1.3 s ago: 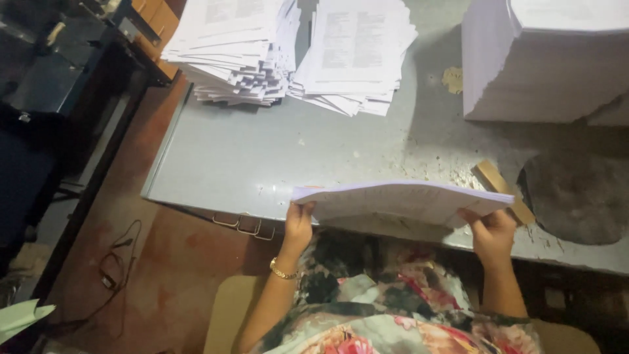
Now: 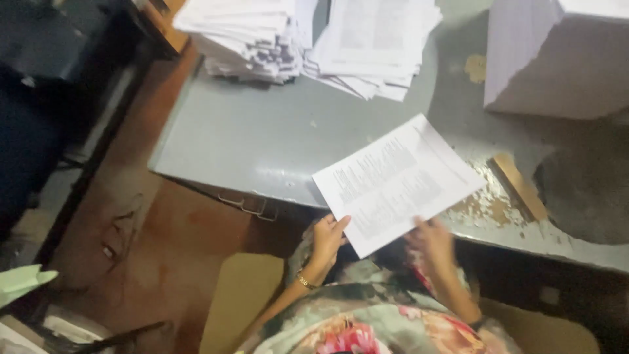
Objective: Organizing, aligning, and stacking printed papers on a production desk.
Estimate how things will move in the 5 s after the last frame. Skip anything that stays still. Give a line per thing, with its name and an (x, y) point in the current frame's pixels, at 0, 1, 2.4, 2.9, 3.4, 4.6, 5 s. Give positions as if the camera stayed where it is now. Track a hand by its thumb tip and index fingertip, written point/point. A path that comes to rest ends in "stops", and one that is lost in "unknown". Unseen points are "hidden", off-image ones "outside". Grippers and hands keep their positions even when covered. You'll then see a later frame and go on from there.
bundle of printed paper sheets: (395, 184) (421, 186) (427, 245) (422, 217) (411, 180) (394, 234) (401, 228)
left hand: (352, 216)/(345, 215) (366, 230)/(370, 226) (332, 218)/(345, 224) (342, 214)/(343, 203) (332, 182)/(331, 174) (331, 235)/(335, 224) (333, 221)/(340, 209)
right hand: (416, 217)/(418, 212) (492, 228)/(453, 218) (487, 278)/(477, 268) (476, 247)/(478, 255) (469, 201)/(466, 195) (456, 264)/(446, 257) (465, 270)/(456, 247)

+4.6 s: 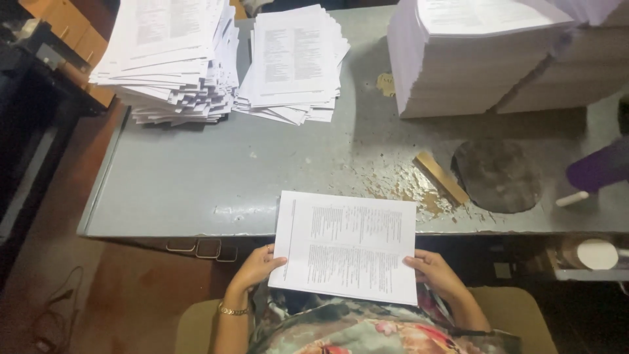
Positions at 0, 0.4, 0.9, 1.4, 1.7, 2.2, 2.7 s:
bundle of printed paper sheets: (346, 246) (348, 239) (423, 45) outside outside outside outside
left hand: (286, 260)/(289, 248) (284, 246)/(289, 232) (295, 191)/(301, 190) (299, 190)/(306, 190) stops
right hand: (405, 261)/(395, 257) (410, 265)/(401, 245) (456, 135)/(475, 109) (501, 7)/(532, 7) (488, 26)/(513, 24) (481, 26)/(497, 24) (482, 22)/(501, 27)

